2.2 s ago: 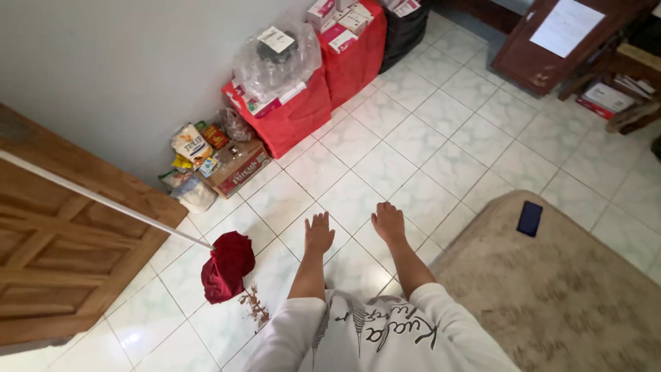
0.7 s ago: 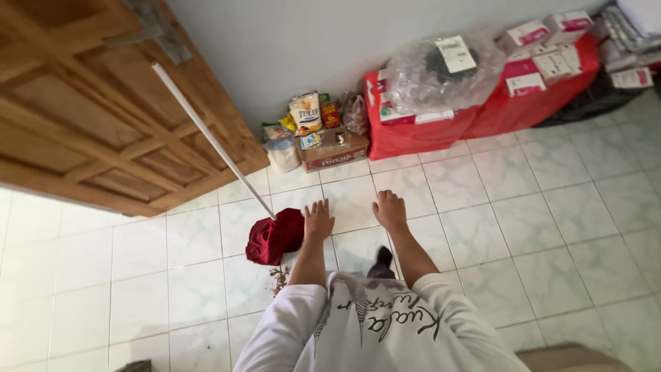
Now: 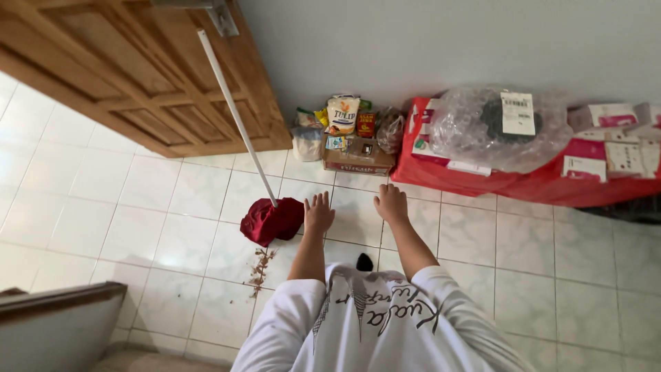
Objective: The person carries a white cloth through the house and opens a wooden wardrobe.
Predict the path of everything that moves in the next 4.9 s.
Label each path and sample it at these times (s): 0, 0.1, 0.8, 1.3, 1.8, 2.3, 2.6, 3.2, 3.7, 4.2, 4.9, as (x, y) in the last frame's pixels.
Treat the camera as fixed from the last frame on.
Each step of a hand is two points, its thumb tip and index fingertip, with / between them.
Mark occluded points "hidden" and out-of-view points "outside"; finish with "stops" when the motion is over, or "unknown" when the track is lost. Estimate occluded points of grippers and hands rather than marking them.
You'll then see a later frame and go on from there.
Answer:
left hand: (334, 209)/(325, 189) (335, 209)/(324, 188) (337, 203)/(325, 184) (339, 196)/(327, 177) (333, 173)/(321, 156) (319, 161)/(306, 145) (312, 164)/(297, 150) (309, 159)/(295, 149) (310, 163)/(297, 153) stops
right hand: (375, 197)/(383, 190) (375, 195)/(383, 189) (374, 185)/(380, 177) (375, 179)/(381, 170) (366, 156)/(371, 143) (350, 143)/(355, 133) (339, 144)/(342, 132) (325, 145)/(328, 133) (316, 149)/(318, 140) (312, 147)/(311, 138) (309, 142)/(310, 134)

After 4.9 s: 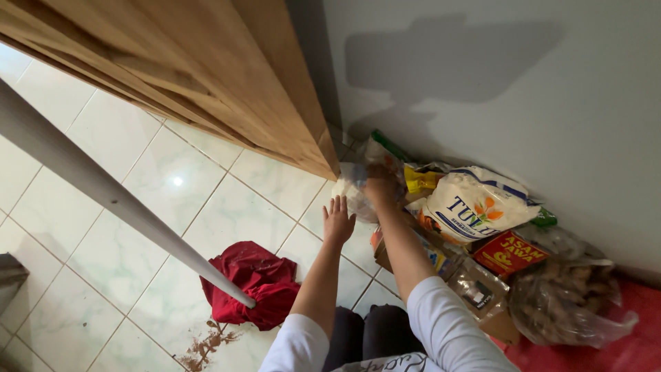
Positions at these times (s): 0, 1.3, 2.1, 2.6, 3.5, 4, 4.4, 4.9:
white plastic bag with blue label: (356, 190) (343, 218) (287, 265) (194, 306) outside outside outside outside
left hand: (355, 214)/(343, 194) (352, 254)/(334, 232) (281, 303)/(252, 266) (159, 346)/(154, 330) outside outside outside outside
right hand: (363, 182)/(371, 168) (344, 217)/(340, 212) (289, 247)/(284, 242) (184, 288)/(183, 284) outside outside outside outside

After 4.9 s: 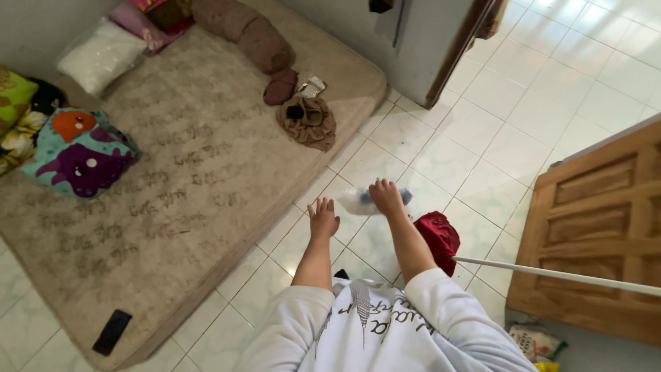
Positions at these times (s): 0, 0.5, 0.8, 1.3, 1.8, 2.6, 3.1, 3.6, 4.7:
white plastic bag with blue label: (372, 200) (351, 196) (352, 192) (369, 171) (380, 156) (390, 124) (385, 97) (390, 93) (443, 84)
left hand: (339, 217)/(331, 197) (321, 220)/(311, 201) (320, 212)/(310, 194) (329, 188)/(320, 171) (342, 168)/(335, 152) (352, 112)/(351, 93) (352, 95)/(353, 76) (358, 87)/(360, 68) (419, 69)/(425, 54)
right hand: (376, 192)/(374, 188) (356, 187)/(354, 183) (356, 184)/(354, 180) (374, 166)/(372, 163) (387, 153)/(386, 148) (397, 120)/(397, 116) (394, 96)/(394, 92) (399, 90)/(401, 85) (452, 85)/(453, 84)

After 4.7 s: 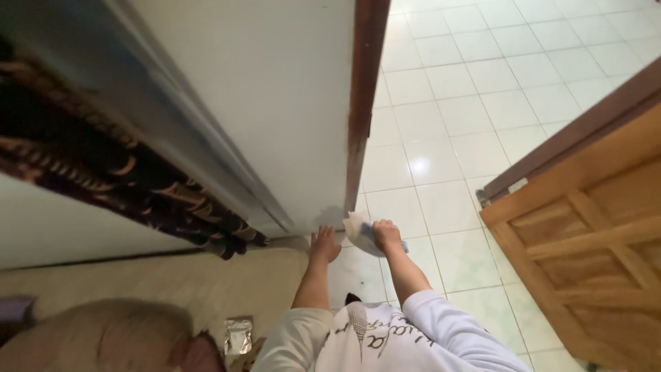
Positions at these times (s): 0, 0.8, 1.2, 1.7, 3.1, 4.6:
white plastic bag with blue label: (370, 235) (413, 216) (424, 206) (432, 203) (472, 183) (471, 138)
left hand: (341, 244)/(332, 222) (387, 207)/(389, 183) (398, 192)/(406, 169) (404, 183)/(413, 161) (447, 165)/(452, 144) (446, 120)/(450, 101)
right hand: (379, 230)/(377, 227) (421, 216)/(424, 210) (435, 208)/(438, 204) (443, 204)/(447, 201) (484, 185)/(487, 181) (481, 139)/(484, 136)

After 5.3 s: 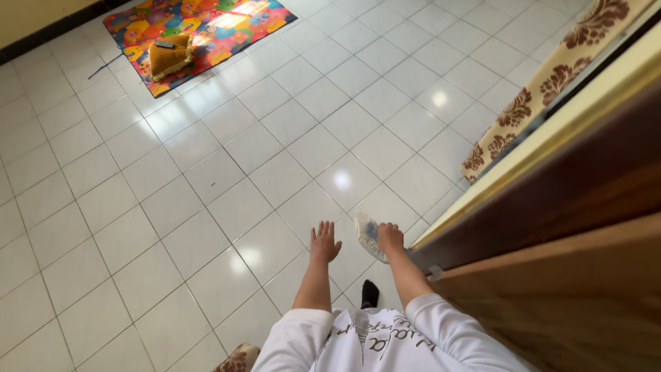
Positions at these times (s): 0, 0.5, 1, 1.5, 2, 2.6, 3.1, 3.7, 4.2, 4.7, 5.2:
white plastic bag with blue label: (373, 237) (374, 220) (376, 209) (375, 184) (369, 167) (362, 159) (372, 140) (387, 128) (400, 124) (410, 108) (411, 101)
right hand: (383, 234)/(383, 229) (385, 215)/(384, 210) (386, 204)/(384, 199) (384, 180)/(384, 175) (380, 167)/(380, 161) (373, 158)/(373, 153) (382, 138)/(381, 134) (397, 126)/(397, 121) (411, 122)/(412, 118) (418, 109)/(421, 106) (420, 103)/(422, 102)

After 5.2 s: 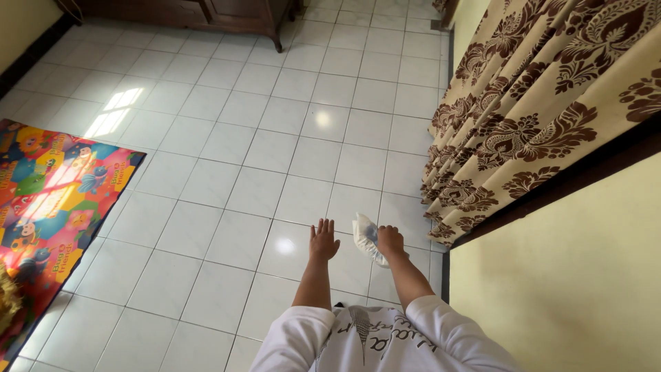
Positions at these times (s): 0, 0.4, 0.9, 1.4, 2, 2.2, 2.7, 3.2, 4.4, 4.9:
white plastic bag with blue label: (372, 239) (367, 226) (363, 201) (369, 182) (377, 167) (374, 158) (365, 146) (360, 138) (366, 112) (375, 106)
left hand: (338, 240)/(330, 217) (334, 230)/(326, 208) (337, 205)/(328, 184) (343, 189)/(332, 170) (345, 169)/(338, 151) (351, 154)/(345, 135) (333, 147)/(327, 129) (326, 138)/(321, 121) (335, 108)/(330, 93) (342, 101)/(337, 85)
right hand: (384, 238)/(384, 233) (378, 226)/(379, 221) (376, 200)/(375, 194) (380, 181)/(380, 176) (381, 165)/(385, 161) (377, 155)/(382, 153) (369, 142)/(373, 143) (365, 132)/(369, 134) (370, 107)/(375, 109) (378, 102)/(383, 102)

